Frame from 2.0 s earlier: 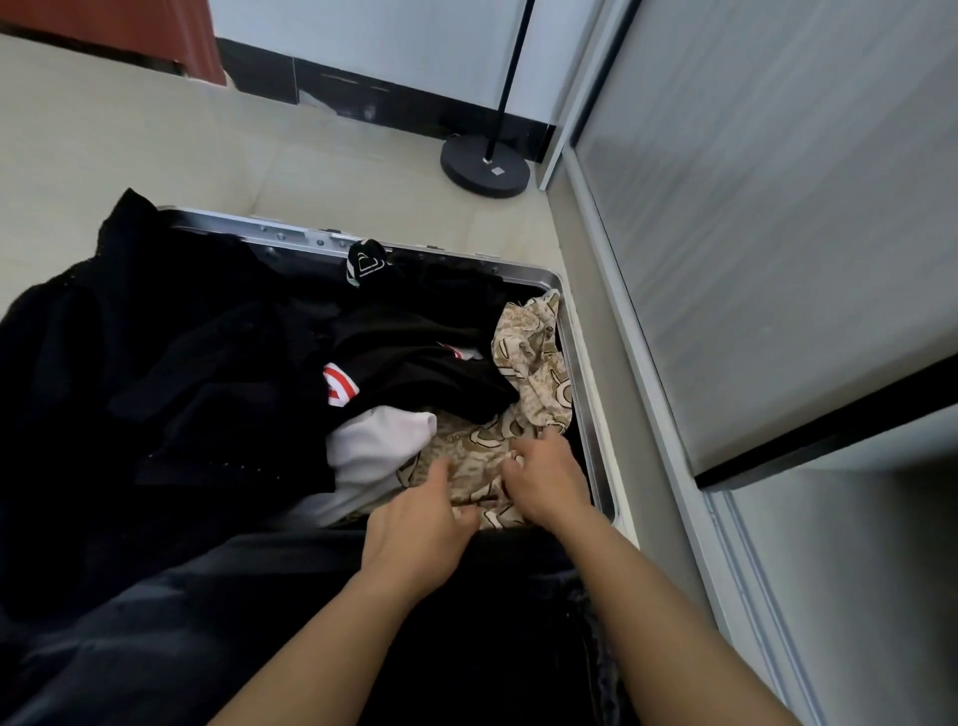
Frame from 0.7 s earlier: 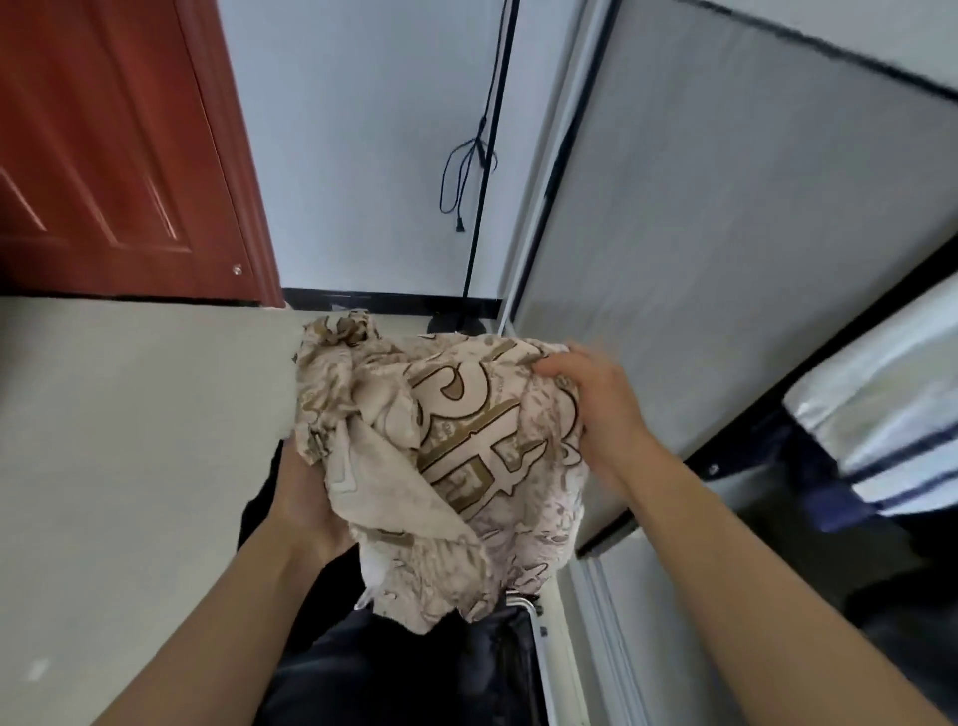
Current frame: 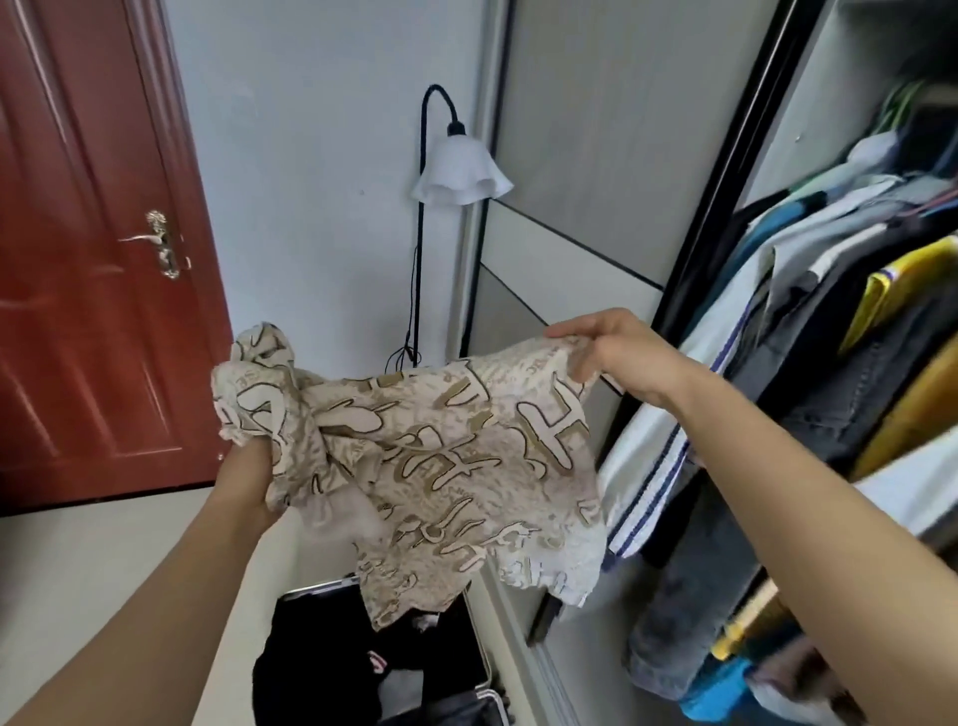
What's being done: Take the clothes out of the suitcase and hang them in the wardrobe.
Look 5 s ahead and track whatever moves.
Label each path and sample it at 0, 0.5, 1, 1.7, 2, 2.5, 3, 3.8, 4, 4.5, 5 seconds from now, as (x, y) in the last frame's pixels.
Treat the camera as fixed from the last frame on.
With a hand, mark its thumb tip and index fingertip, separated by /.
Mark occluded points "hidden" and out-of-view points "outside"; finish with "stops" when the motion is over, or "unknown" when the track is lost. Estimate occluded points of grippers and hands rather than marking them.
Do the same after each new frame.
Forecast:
beige letter-print shirt: (442, 464) (455, 532) (562, 550) (793, 489) outside outside outside (950, 547) (887, 557) (739, 585) (637, 569)
green hanger: hidden hidden hidden hidden hidden hidden hidden outside outside outside (866, 592)
left hand: (278, 442)/(284, 439) (379, 405)/(388, 408) (556, 426)/(549, 465) (844, 221)/(807, 241) outside outside outside outside outside/(915, 355) (792, 356)/(724, 367) (691, 379)/(665, 391)
right hand: (579, 381)/(546, 346) (511, 325)/(530, 315) (626, 277)/(640, 265) outside outside outside outside outside outside outside (755, 443)/(810, 487)

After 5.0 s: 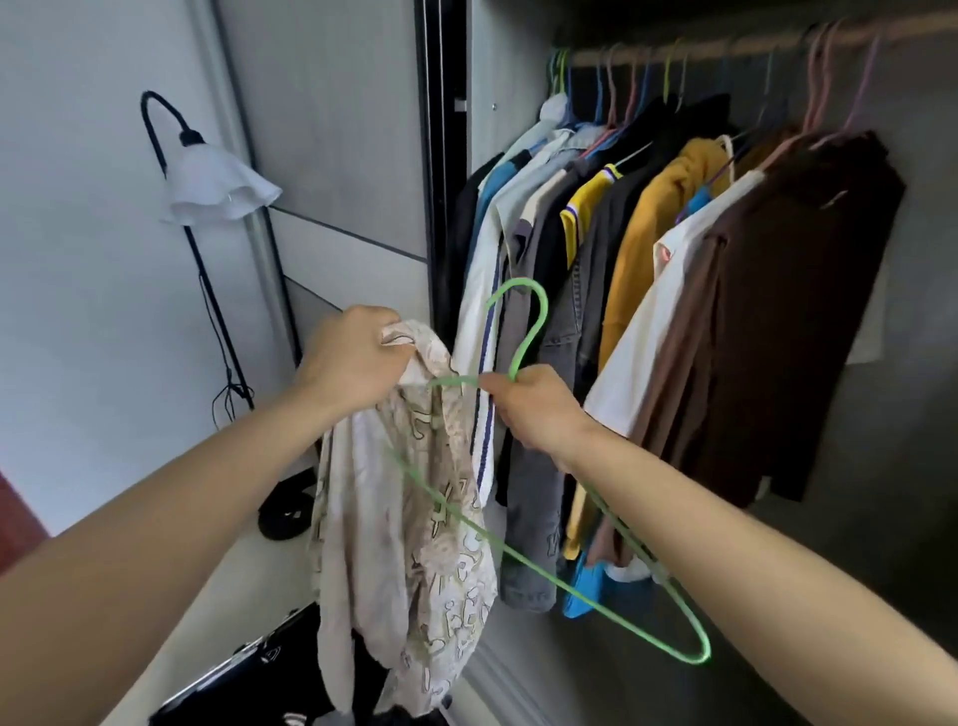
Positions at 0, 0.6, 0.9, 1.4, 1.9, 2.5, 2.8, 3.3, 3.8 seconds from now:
beige letter-print shirt: (404, 524) (249, 605) (122, 676) (89, 725) outside outside outside (88, 674) (179, 607)
green hanger: (524, 472) (333, 503) (275, 511) (171, 550) (102, 557) (14, 525) outside (28, 448) (90, 372)
left hand: (407, 338)/(395, 355) (238, 484)/(240, 427) (98, 481)/(104, 471) outside outside outside outside outside outside
right hand: (484, 377)/(520, 399) (282, 414)/(296, 455) (270, 525)/(259, 534) (182, 479)/(162, 503) (308, 499)/(295, 497) (165, 508)/(144, 485) (219, 497)/(182, 439) (240, 436)/(214, 429) (217, 374)/(224, 405)

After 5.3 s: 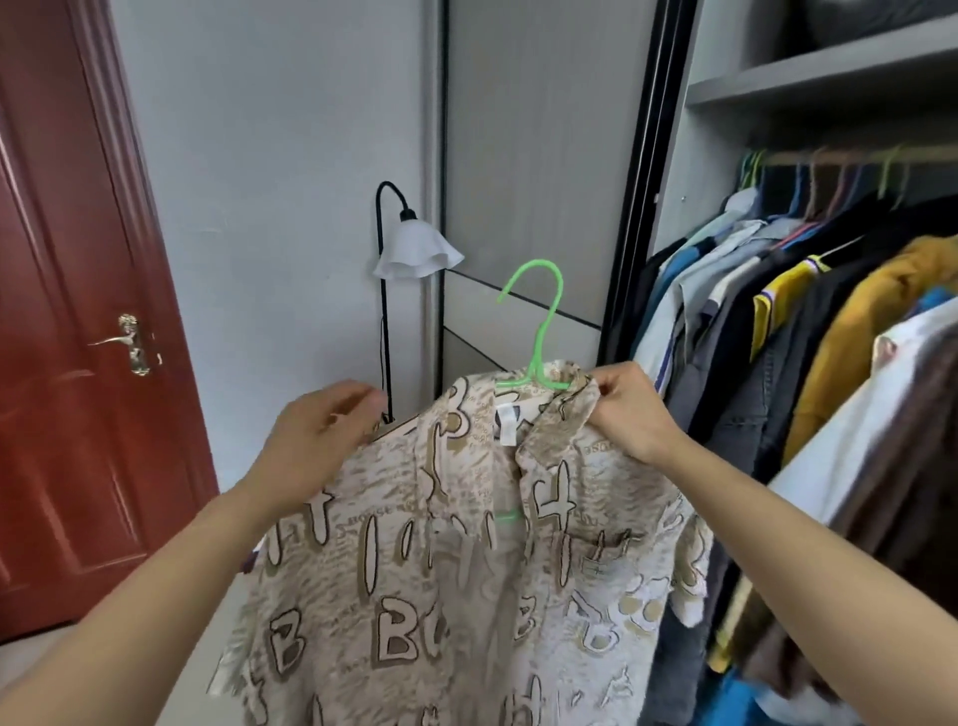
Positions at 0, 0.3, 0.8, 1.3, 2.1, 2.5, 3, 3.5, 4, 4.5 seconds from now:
beige letter-print shirt: (472, 554) (517, 556) (695, 588) outside outside outside outside outside stops
green hanger: (534, 377) (537, 378) (736, 414) outside outside outside outside outside hidden hidden
left hand: (381, 390)/(389, 405) (466, 389)/(455, 404) (649, 419)/(631, 431) outside outside outside outside (584, 523)/(572, 492) (382, 718)/(371, 684) outside
right hand: (556, 403)/(577, 423) (594, 454)/(578, 409) (729, 497)/(742, 491) outside outside outside outside (679, 463)/(687, 453) (466, 687)/(472, 662) outside

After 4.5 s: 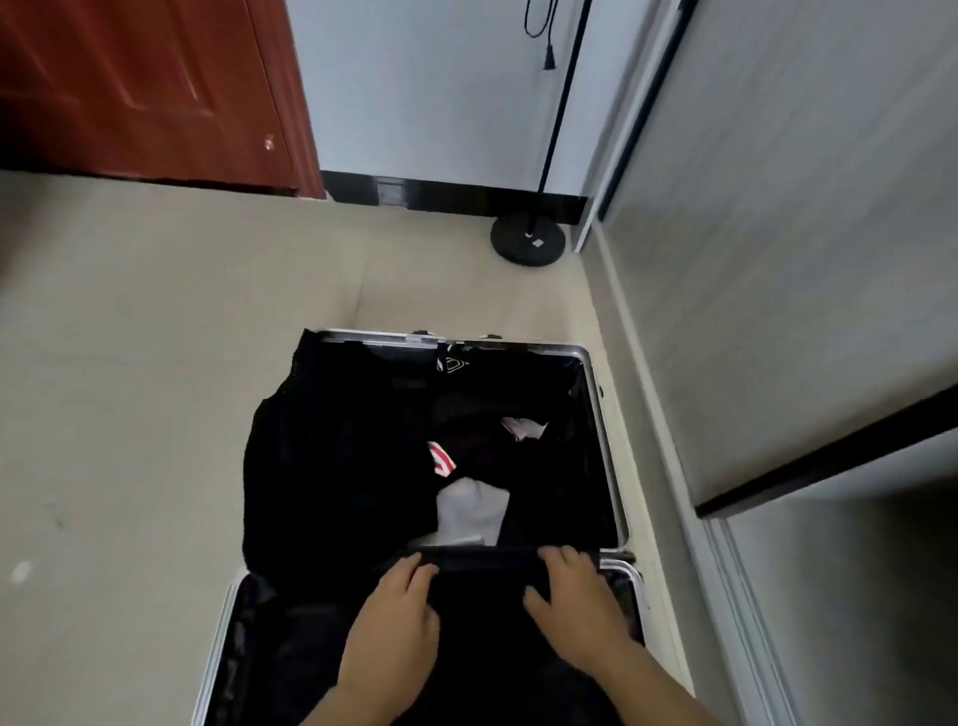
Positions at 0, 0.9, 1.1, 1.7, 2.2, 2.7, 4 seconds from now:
black number 23 jersey: (479, 472) (477, 465) (499, 467) (613, 418) hidden hidden hidden
left hand: (435, 612)/(439, 565) (468, 523)/(450, 476) (488, 524)/(450, 468) (515, 404)/(566, 431) unknown
right hand: (524, 576)/(537, 541) (519, 467)/(505, 464) (550, 467)/(534, 461) (669, 386)/(668, 401) unknown

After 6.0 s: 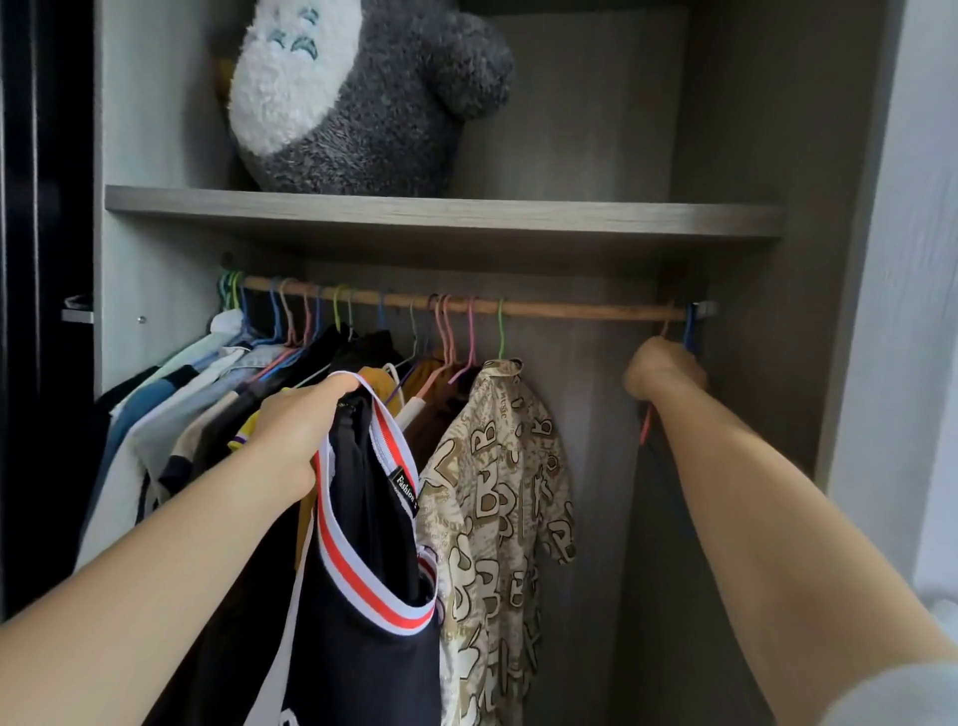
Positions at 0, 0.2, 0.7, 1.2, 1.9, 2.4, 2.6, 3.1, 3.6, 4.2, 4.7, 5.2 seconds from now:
black number 23 jersey: (359, 591) (353, 602) outside outside outside outside outside outside outside outside outside (577, 647)
salmon pink hanger: (654, 382) (628, 370) (561, 503) (345, 489) (122, 681) outside outside outside outside outside (483, 567) (584, 389)
left hand: (363, 376)/(353, 390) (340, 385)/(333, 400) (292, 435)/(296, 443) (204, 477)/(199, 472) outside outside outside outside outside outside (444, 660)/(464, 711) (515, 470)/(508, 444)
right hand: (652, 371)/(659, 364) (616, 362)/(627, 367) (587, 428)/(569, 442) (407, 436)/(418, 484) (158, 616)/(209, 651) outside outside outside outside outside unknown

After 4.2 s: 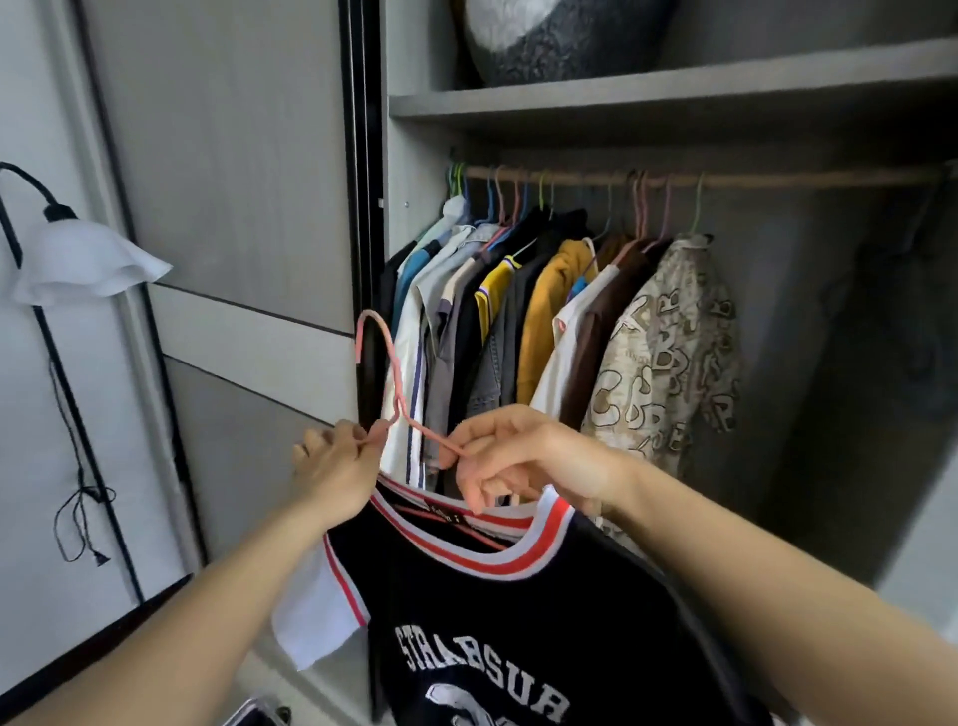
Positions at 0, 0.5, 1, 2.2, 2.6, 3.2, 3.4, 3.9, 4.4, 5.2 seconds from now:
black number 23 jersey: (501, 629) (841, 539) (741, 436) (677, 388) (677, 375) hidden hidden hidden hidden hidden
salmon pink hanger: (412, 434) (683, 358) (784, 240) (713, 238) (705, 239) hidden hidden hidden hidden hidden
left hand: (377, 422)/(366, 437) (646, 416)/(654, 451) (700, 320)/(693, 302) (634, 296)/(638, 275) (503, 376)/(502, 354) outside outside outside outside outside

